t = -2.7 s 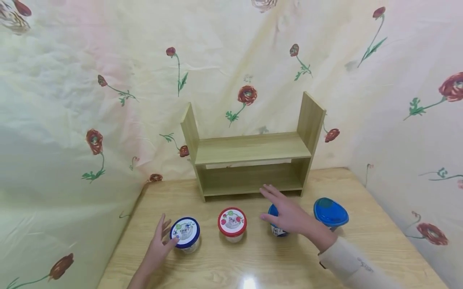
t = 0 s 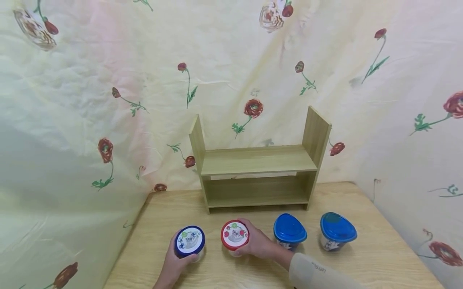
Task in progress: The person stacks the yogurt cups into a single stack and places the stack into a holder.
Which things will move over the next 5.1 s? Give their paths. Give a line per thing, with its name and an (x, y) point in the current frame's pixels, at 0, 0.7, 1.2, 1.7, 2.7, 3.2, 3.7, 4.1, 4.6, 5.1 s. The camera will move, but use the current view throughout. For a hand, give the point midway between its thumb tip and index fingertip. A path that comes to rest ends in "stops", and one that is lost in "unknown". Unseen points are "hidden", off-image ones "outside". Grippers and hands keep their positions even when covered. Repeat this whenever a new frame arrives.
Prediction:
round yogurt cup with red-rimmed lid: (235, 238) (230, 234) (225, 228) (216, 223) (193, 227) (187, 230) stops
right hand: (243, 235) (237, 231) (232, 223) (224, 220) (201, 223) (194, 228) stops

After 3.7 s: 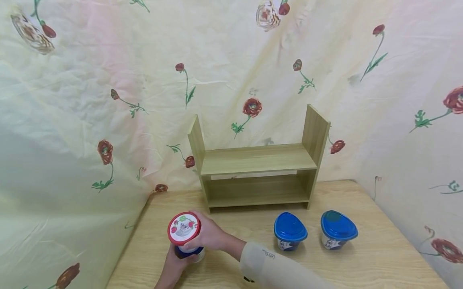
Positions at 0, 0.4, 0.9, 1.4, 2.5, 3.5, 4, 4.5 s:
right hand: (191, 228) (192, 226) (191, 228) (194, 228) (249, 218) (292, 222) (294, 226) (293, 226)

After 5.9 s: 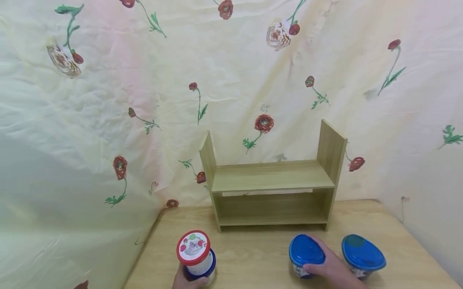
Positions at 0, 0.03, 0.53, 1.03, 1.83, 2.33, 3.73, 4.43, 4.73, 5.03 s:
yogurt cup with plain blue triangular lid: (306, 255) (307, 256) (306, 256) (305, 256) (305, 254) (305, 254) (281, 242) (259, 225) (246, 219) (235, 214)
right hand: (312, 249) (312, 249) (312, 249) (313, 250) (312, 248) (312, 248) (288, 234) (264, 218) (251, 211) (241, 205)

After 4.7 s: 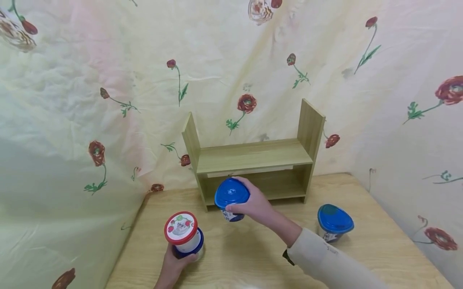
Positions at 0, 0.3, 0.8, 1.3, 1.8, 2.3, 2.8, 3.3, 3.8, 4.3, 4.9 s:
yogurt cup with plain blue triangular lid: (232, 199) (222, 195) (204, 193) (190, 195) (176, 204) (173, 210) stops
right hand: (237, 192) (226, 187) (210, 183) (195, 185) (181, 194) (178, 200) (177, 201) (183, 198) (204, 196) (240, 204) (294, 200)

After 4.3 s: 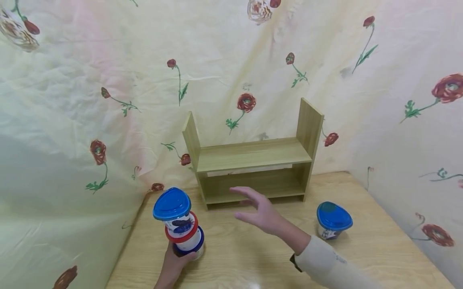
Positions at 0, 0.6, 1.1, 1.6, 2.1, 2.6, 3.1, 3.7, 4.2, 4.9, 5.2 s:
yogurt cup with blue triangular lid and green sticker: (333, 221) (333, 221) (333, 221) (333, 221) (332, 220) (331, 220) (331, 220) (321, 218) (303, 211) (276, 207) (264, 201)
right hand: (240, 202) (293, 197) (321, 197) (334, 203) (336, 211) (337, 213) (338, 214) (329, 211) (311, 203) (282, 196) (269, 191)

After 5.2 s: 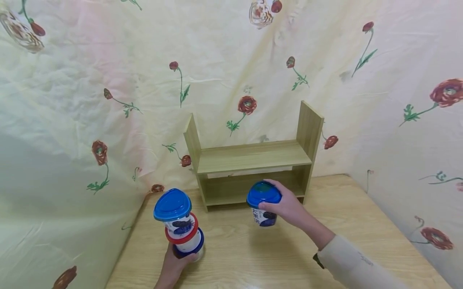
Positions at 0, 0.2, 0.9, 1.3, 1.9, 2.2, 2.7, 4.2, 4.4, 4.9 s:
yogurt cup with blue triangular lid and green sticker: (264, 202) (256, 199) (234, 185) (213, 175) (197, 169) (184, 171) (166, 179) (164, 183) stops
right hand: (269, 192) (262, 188) (239, 174) (218, 162) (203, 156) (190, 158) (172, 167) (174, 167) (197, 165) (263, 160)

